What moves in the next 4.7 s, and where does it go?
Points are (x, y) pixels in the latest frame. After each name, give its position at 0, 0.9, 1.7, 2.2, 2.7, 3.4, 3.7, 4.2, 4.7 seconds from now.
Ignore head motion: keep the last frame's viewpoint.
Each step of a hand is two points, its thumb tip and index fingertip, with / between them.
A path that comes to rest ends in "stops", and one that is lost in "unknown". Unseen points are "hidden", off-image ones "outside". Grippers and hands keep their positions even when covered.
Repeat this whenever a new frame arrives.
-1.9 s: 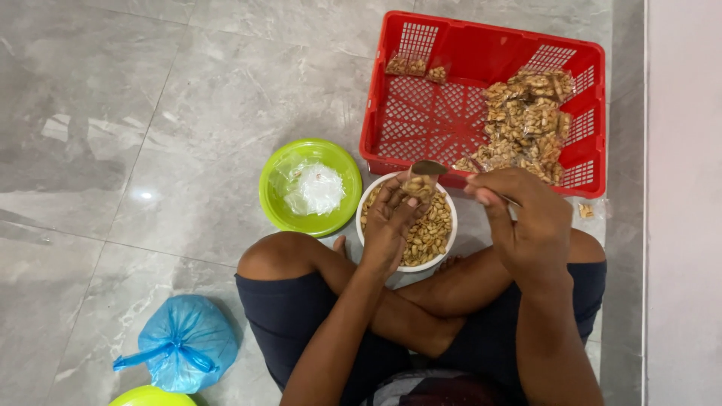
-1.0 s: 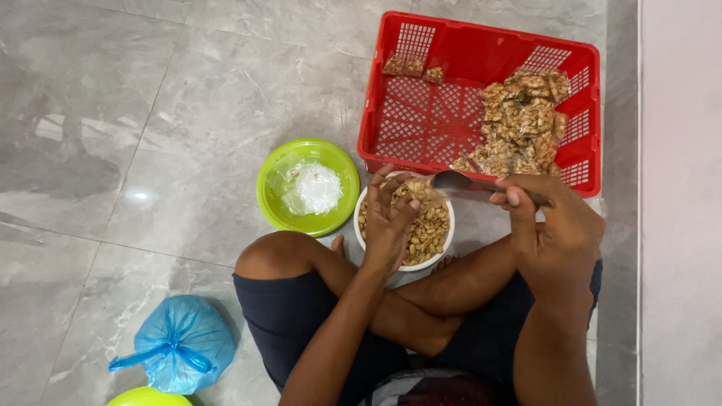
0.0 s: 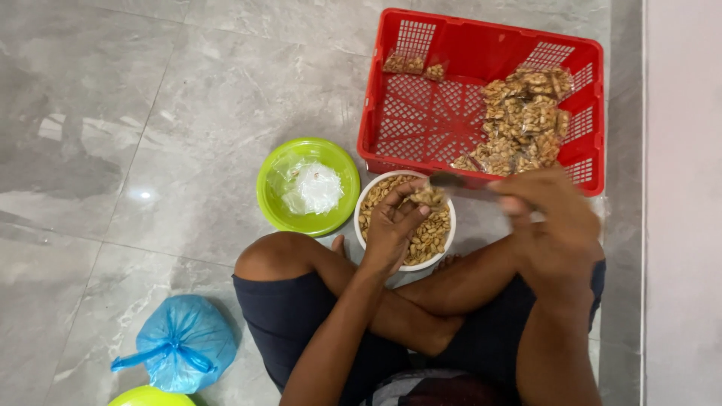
metal spoon: (483, 187) (455, 209) (444, 215) (451, 216) (452, 217) (453, 213) (455, 210) (496, 159) (494, 107)
small clear plastic peanut bag: (429, 195) (426, 211) (422, 219) (426, 208) (427, 208) (426, 214) (427, 213) (449, 157) (464, 88)
left hand: (426, 211)/(424, 183) (429, 207)/(425, 204) (419, 201)/(417, 209) (428, 207)/(425, 196) (421, 199)/(421, 194) (423, 203)/(422, 202) (426, 202)/(425, 200) (369, 187)/(380, 187) (366, 189)/(376, 185)
right hand: (493, 196)/(497, 186) (429, 202)/(429, 202) (425, 204)/(423, 202) (432, 204)/(432, 199) (437, 202)/(436, 205) (430, 205)/(429, 207) (427, 208)/(429, 206) (472, 163)/(469, 155) (478, 88)/(477, 91)

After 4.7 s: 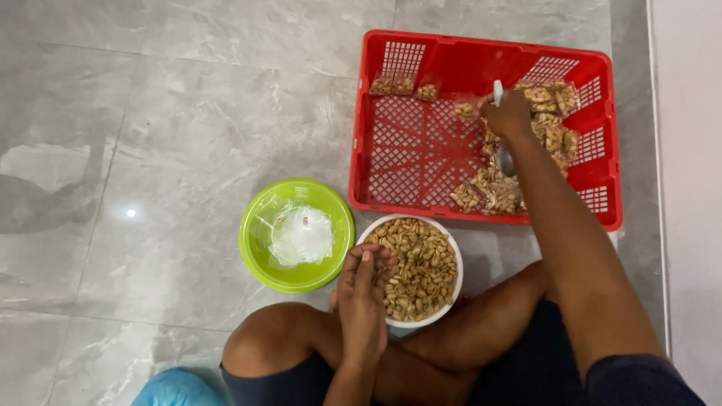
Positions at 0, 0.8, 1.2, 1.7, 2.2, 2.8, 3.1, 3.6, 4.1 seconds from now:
metal spoon: (502, 129) (473, 112) (496, 110) (522, 263) (510, 264) (507, 269) (508, 269) (458, 307) (443, 320)
small clear plastic peanut bag: (467, 109) (445, 94) (443, 99) stops
small clear plastic peanut bag: hidden hidden hidden hidden hidden (274, 232) (286, 240) (420, 257) (420, 260)
left hand: (367, 255)/(378, 249) (368, 252)/(375, 246) (374, 249)/(381, 241) (385, 253)/(388, 250) (303, 223)/(296, 210) (293, 235)/(291, 234) (299, 250)/(298, 253) (400, 265)/(397, 258) (414, 264)/(416, 263)
right hand: (483, 108)/(482, 111) (463, 90)/(461, 89) (496, 66)/(492, 75) (553, 221)/(527, 223) (550, 225)/(522, 222) (544, 229)/(514, 225) (542, 229)/(512, 226) (437, 265)/(431, 263) (420, 278)/(417, 278)

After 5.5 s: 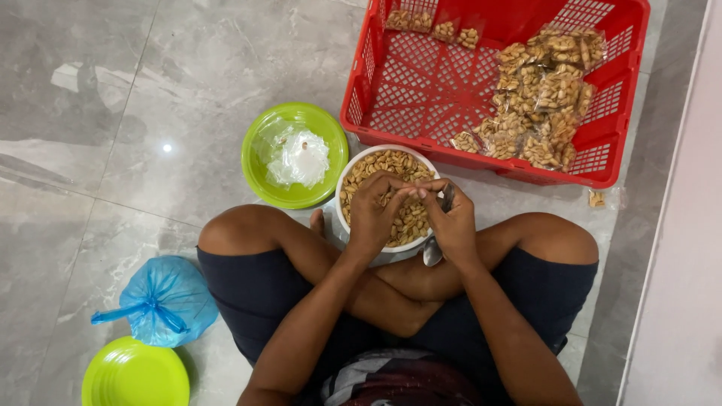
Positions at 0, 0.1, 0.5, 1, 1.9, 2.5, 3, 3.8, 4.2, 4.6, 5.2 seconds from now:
metal spoon: (439, 226) (439, 226) (443, 217) (439, 214) hidden hidden (450, 217) (453, 190) (460, 187) (476, 188) (492, 183)
small clear plastic peanut bag: (415, 192) (415, 192) (416, 187) (415, 191) (409, 198) (405, 194) (400, 176) (380, 165) (377, 165) (385, 169) (397, 175)
left hand: (410, 187)/(412, 188) (412, 186)/(407, 189) (413, 186)/(399, 190) (410, 195)/(409, 182) (402, 195)/(416, 179) (402, 200)/(414, 167) (399, 191)/(404, 162) (397, 174)/(385, 141) (398, 174)/(382, 141) (398, 179)/(386, 144) (397, 190)/(397, 153)
right hand: (421, 187)/(416, 189) (419, 189)/(414, 191) (432, 192)/(430, 184) (426, 199)/(418, 195) (406, 218)/(402, 204) (408, 216)/(404, 193) (432, 209)/(430, 189) (472, 178)/(456, 187) (493, 171)/(469, 181) (515, 171)/(487, 181) (556, 172)/(517, 175)

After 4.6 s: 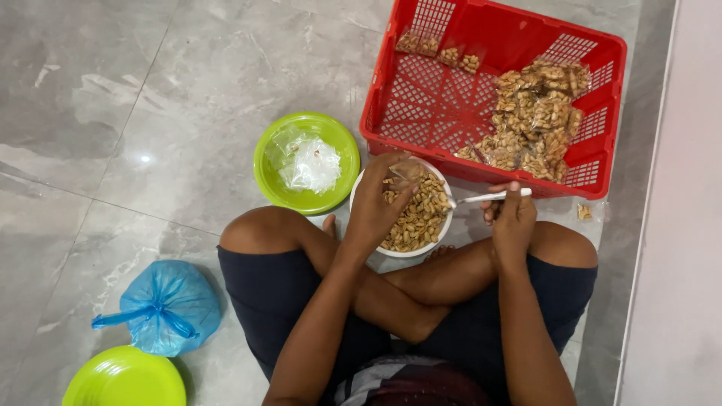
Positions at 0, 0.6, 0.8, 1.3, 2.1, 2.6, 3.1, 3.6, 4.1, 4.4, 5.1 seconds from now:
metal spoon: (482, 198) (506, 192) (499, 188) (461, 188) (490, 191) (488, 199) (494, 183) (456, 195) (483, 192) (523, 186) (518, 185)
small clear plastic peanut bag: (403, 177) (414, 183) (421, 184) (414, 187) (423, 188) (428, 190) (402, 174) (397, 174) (409, 183) (422, 190) (415, 186)
left hand: (415, 188)/(405, 153) (413, 198)/(415, 163) (413, 199)/(417, 163) (428, 201)/(418, 163) (432, 204)/(429, 181) (433, 207)/(435, 178) (418, 186)/(410, 163) (402, 183)/(404, 161) (414, 192)/(415, 167) (420, 206)/(425, 179) (411, 200)/(418, 175)
right hand: (519, 183)/(492, 192) (568, 182)/(529, 185) (551, 178)/(517, 182) (475, 189)/(466, 185) (509, 198)/(513, 192) (501, 207)/(508, 201) (526, 179)/(511, 181) (483, 187)/(472, 190) (521, 181)/(503, 187) (573, 187)/(560, 186) (560, 185)/(555, 184)

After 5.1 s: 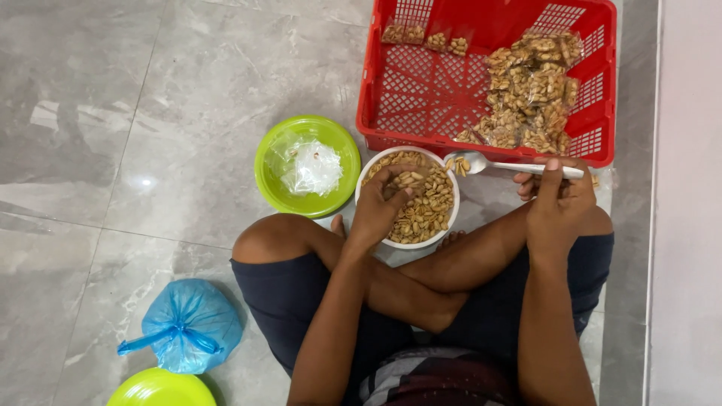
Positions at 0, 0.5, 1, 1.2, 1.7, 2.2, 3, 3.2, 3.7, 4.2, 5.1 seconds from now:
metal spoon: (513, 167) (507, 166) (506, 166) (511, 166) (507, 168) (506, 168) (510, 166) (513, 168) (526, 196) (469, 213) (470, 211)
small clear plastic peanut bag: (412, 179) (420, 184) (421, 183) (414, 176) (420, 177) (412, 182) (431, 188) (429, 193) (419, 179) (436, 195) (437, 199)
left hand: (409, 194)/(413, 168) (416, 199)/(423, 177) (419, 202)/(425, 176) (416, 190)/(417, 165) (423, 190)/(425, 166) (417, 181)/(413, 180) (433, 208)/(435, 181) (428, 206)/(432, 186) (421, 183)/(426, 170) (435, 194)/(433, 185) (433, 189)/(431, 188)
right hand: (554, 162)/(549, 161) (546, 162)/(539, 163) (549, 161)/(543, 162) (557, 162)/(547, 162) (546, 162)/(545, 165) (546, 161)/(539, 164) (555, 168)/(546, 165) (560, 165)/(553, 165) (563, 172)/(544, 179) (440, 190)/(444, 187) (444, 186)/(447, 186)

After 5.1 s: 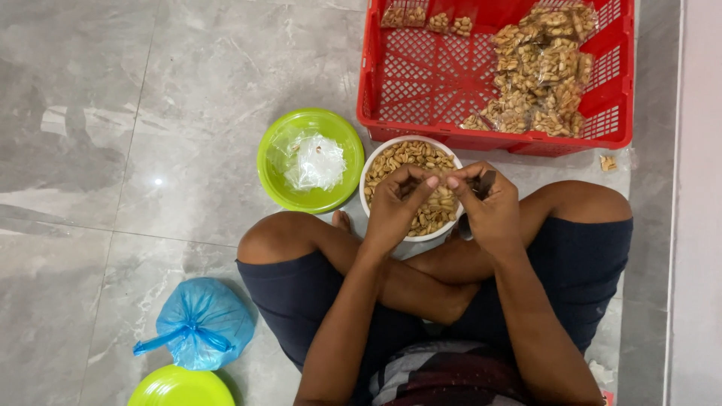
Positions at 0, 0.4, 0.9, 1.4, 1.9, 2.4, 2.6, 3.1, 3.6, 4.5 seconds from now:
metal spoon: (476, 203) (473, 201) (477, 192) (498, 147) (532, 17) (523, 13) (514, 10) (521, 2) (568, 75) (528, 189)
small clear plastic peanut bag: (441, 192) (440, 191) (438, 196) (445, 154) (503, 24) (493, 23) (487, 22) (479, 25) stops
left hand: (436, 181)/(434, 180) (428, 177)/(434, 180) (433, 185)/(432, 182) (403, 163)/(408, 152) (387, 155)/(390, 146) (387, 161)/(389, 152) (387, 163)/(390, 154) (391, 159)/(393, 148) (402, 161)/(406, 163) (321, 168)/(314, 164)
right hand: (448, 178)/(451, 178) (452, 177)/(450, 175) (441, 185)/(445, 178) (472, 152)/(471, 144) (522, 18)/(525, 24) (517, 10)/(519, 18) (510, 12)/(512, 19) (514, 12)/outside (610, 35)/(586, 32) (571, 145)/(548, 158)

